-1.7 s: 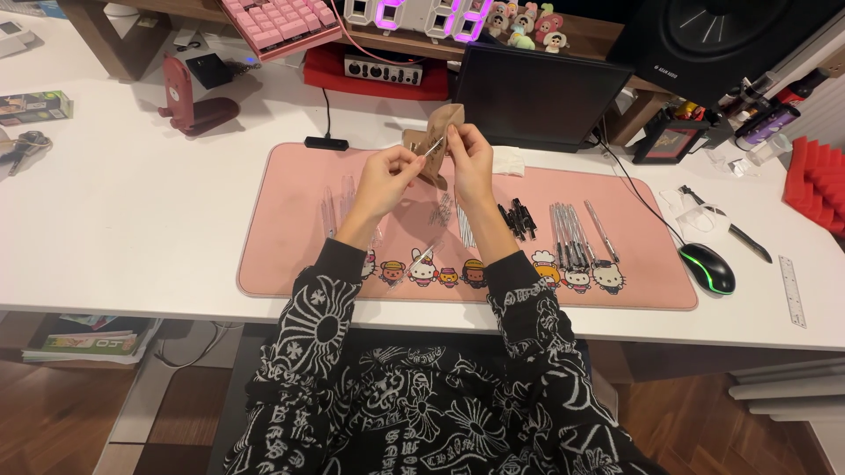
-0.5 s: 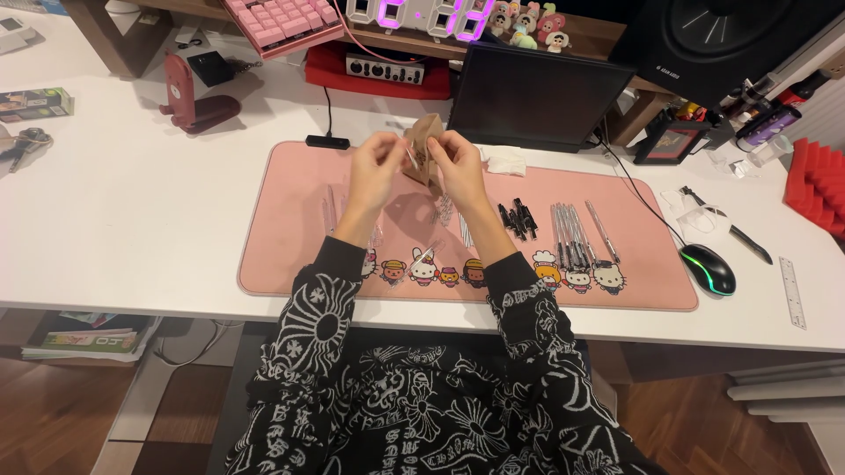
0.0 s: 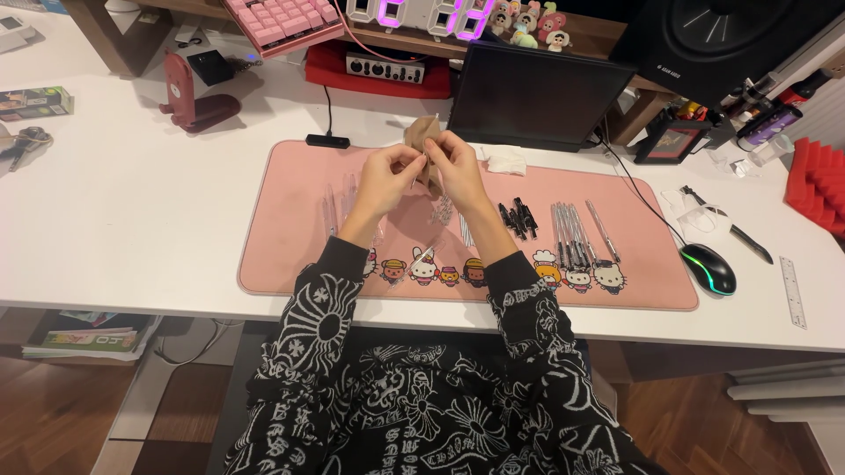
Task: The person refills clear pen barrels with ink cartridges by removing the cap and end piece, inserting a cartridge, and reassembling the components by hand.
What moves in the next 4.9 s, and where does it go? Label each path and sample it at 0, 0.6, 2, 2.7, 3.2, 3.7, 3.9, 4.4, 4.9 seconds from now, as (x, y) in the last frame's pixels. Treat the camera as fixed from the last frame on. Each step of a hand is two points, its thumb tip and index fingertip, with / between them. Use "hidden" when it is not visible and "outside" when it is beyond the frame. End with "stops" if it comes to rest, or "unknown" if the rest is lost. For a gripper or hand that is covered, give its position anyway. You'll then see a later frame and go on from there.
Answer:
thin white ink cartridge: (425, 149) (428, 152) (426, 153) (425, 154) (427, 151) (423, 146) (409, 141) (390, 131) (427, 140)
left hand: (427, 160)/(428, 158) (425, 163)/(427, 161) (425, 162)/(426, 158) (425, 161)/(426, 159) (426, 160)/(427, 158) (417, 154)/(418, 149) (404, 139)/(407, 132) (401, 136)/(404, 134) (425, 161)/(425, 159)
right hand: (425, 140)/(422, 148) (434, 135)/(430, 142) (433, 139)/(428, 144) (430, 139)/(427, 145) (434, 137)/(432, 143) (449, 128)/(446, 136) (443, 132)/(440, 138) (425, 145)/(428, 150) (426, 145)/(427, 151)

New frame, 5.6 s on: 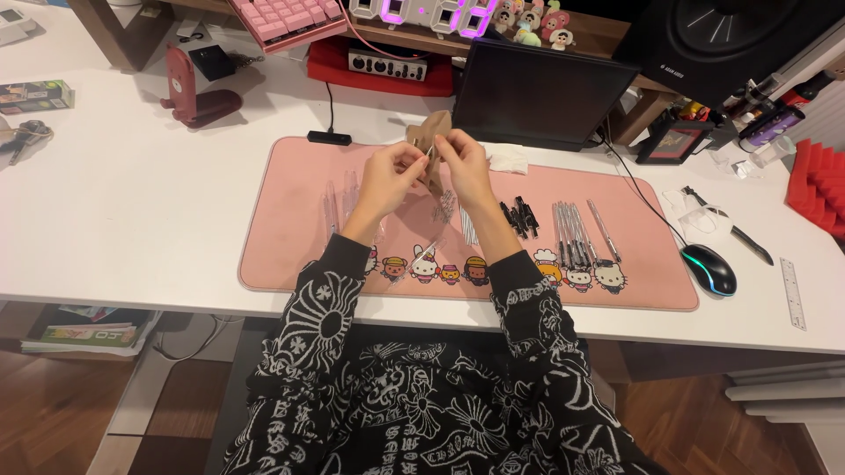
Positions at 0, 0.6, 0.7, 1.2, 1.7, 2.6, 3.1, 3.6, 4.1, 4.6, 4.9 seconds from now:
brown cloth: (433, 137) (444, 149) (439, 152) (462, 149) stops
thin white ink cartridge: (430, 150) (418, 126) (418, 125) (434, 137) (504, 131) (505, 130) (483, 136) (476, 140) (468, 141) (454, 158) (443, 172)
clear pen barrel: (429, 247) (429, 247) (429, 247) (429, 247) (445, 237) (435, 187) (432, 195) (428, 202) (430, 196) stops
left hand: (427, 161)/(429, 160) (406, 144)/(409, 145) (405, 142)/(409, 144) (425, 154)/(428, 159) (455, 258)/(440, 244) (449, 172)/(449, 166) (445, 179)/(449, 177) (446, 182)/(448, 181) (445, 181)/(447, 179) stops
right hand: (437, 138)/(434, 144) (468, 128)/(471, 125) (459, 131)/(471, 115) (428, 154)/(417, 145) (503, 133)/(497, 125) (505, 130)/(538, 101) (489, 133)/(517, 107) (481, 135)/(506, 108) (470, 142)/(488, 114) (469, 141)/(475, 123) (463, 144)/(462, 134)

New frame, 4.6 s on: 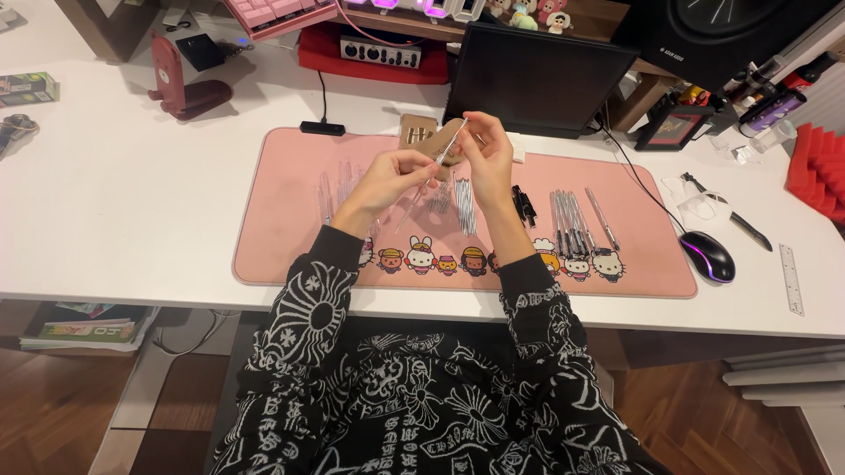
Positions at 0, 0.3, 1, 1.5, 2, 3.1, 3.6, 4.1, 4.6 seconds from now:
thin white ink cartridge: (448, 148) (437, 162) (422, 176) (419, 179) (428, 188) (452, 244) (436, 252) stops
clear pen barrel: (422, 187) (423, 185) (418, 184) (417, 187) (425, 193) (452, 244) (436, 252) stops
black pen end piece: hidden hidden hidden hidden hidden (505, 192) (439, 145) (418, 138) (425, 140)
left hand: (439, 170)/(440, 168) (438, 166)/(439, 165) (435, 157)/(437, 156) (433, 155)/(437, 154) (444, 169)/(444, 162) (462, 255)/(446, 237) (445, 161)/(444, 161) (419, 155)/(424, 155) (425, 157)/(430, 159)
right hand: (463, 130)/(468, 112) (456, 133)/(455, 123) (440, 144)/(435, 138) (439, 147)/(433, 137) (465, 145)/(464, 136) (501, 181)/(503, 180) (443, 128)/(439, 127) (456, 130)/(467, 121) (465, 131)/(473, 123)

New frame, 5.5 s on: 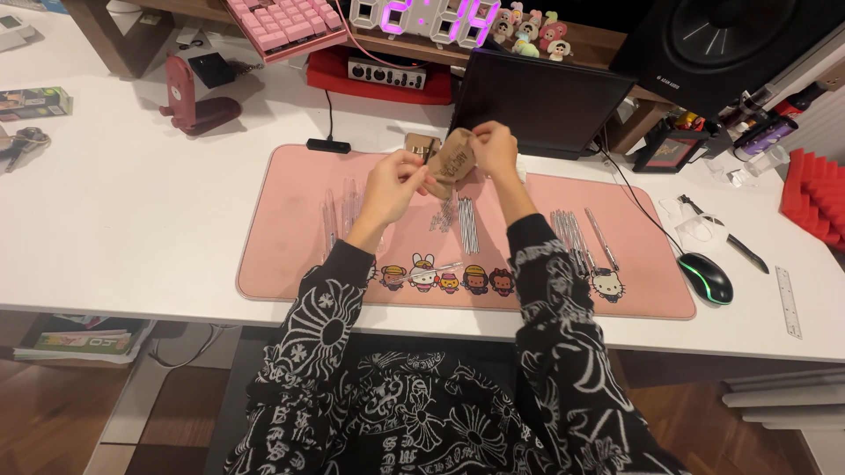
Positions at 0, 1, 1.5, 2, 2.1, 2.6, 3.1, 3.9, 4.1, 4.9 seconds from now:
brown cloth: (450, 162) (434, 149) (424, 139) (429, 152) (430, 153) (430, 152) (435, 151) stops
black pen end piece: (428, 152) (410, 126) (407, 123) (418, 146) (423, 147) (422, 169) (423, 161) (424, 160) stops
left hand: (427, 170)/(425, 163) (413, 139)/(420, 146) (405, 140)/(406, 143) (416, 164)/(417, 163) (419, 165)/(418, 165) (426, 180)/(419, 174) (420, 160)/(419, 156) (419, 163)/(419, 155) (423, 165)/(422, 157) (422, 159)/(423, 153)
right hand: (473, 137)/(475, 132) (441, 137)/(448, 124) (432, 142)/(429, 128) (458, 141)/(442, 141) (434, 154)/(429, 142) (431, 162)/(425, 158) (431, 162)/(429, 151) (432, 159)/(426, 152) (430, 158)/(425, 151) (436, 150)/(428, 145)

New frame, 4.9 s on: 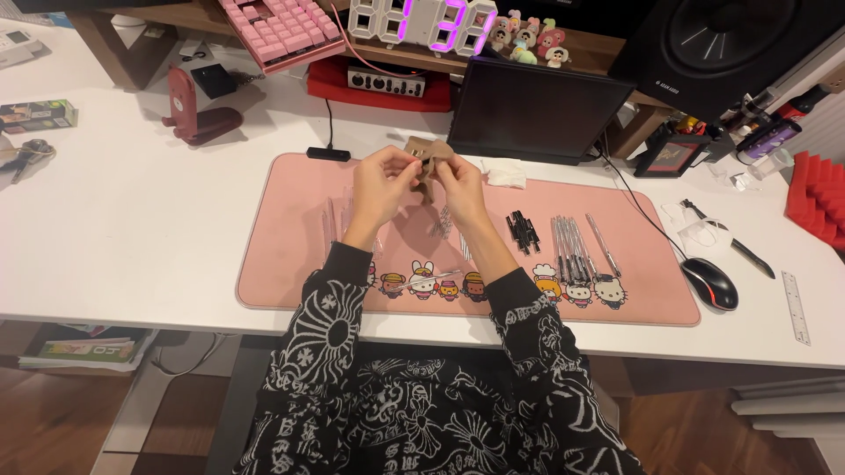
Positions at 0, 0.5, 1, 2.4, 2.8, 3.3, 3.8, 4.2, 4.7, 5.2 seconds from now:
black pen end piece: (428, 166) (416, 160) (412, 155) (430, 168) (432, 167) (430, 166) (425, 167) (427, 165) (423, 161) (409, 156)
left hand: (420, 166)/(420, 160) (422, 162)/(419, 152) (418, 158)/(417, 152) (425, 167)/(426, 187) (430, 170)/(424, 178) (422, 167)/(420, 181) (415, 162)/(422, 187) (421, 168)/(421, 183) (421, 170)/(414, 166) (424, 162)/(421, 156)

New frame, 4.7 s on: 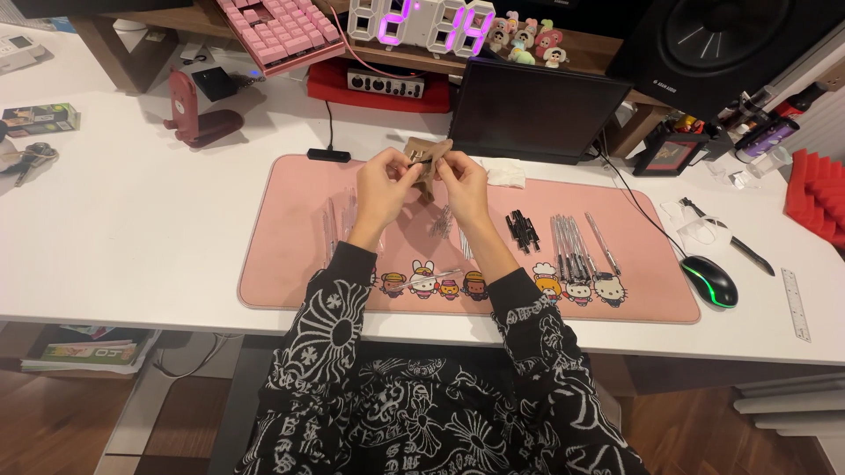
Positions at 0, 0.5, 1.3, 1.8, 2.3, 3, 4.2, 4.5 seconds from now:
black pen end piece: (422, 161) (409, 156) (427, 165) (432, 167) (434, 170) (408, 138) (470, 140) (484, 156)
left hand: (420, 170)/(413, 166) (423, 162)/(420, 155) (425, 169)/(428, 169) (430, 172)/(428, 185) (433, 173)/(429, 182) (398, 143)/(398, 154) (457, 287)/(449, 270) (455, 278)/(451, 267)
right hand: (438, 160)/(434, 156) (429, 165)/(425, 158) (433, 163)/(427, 153) (443, 160)/(432, 161) (441, 162)/(430, 168) (449, 144)/(457, 128) (479, 149)/(480, 146) (491, 145)/(487, 149)

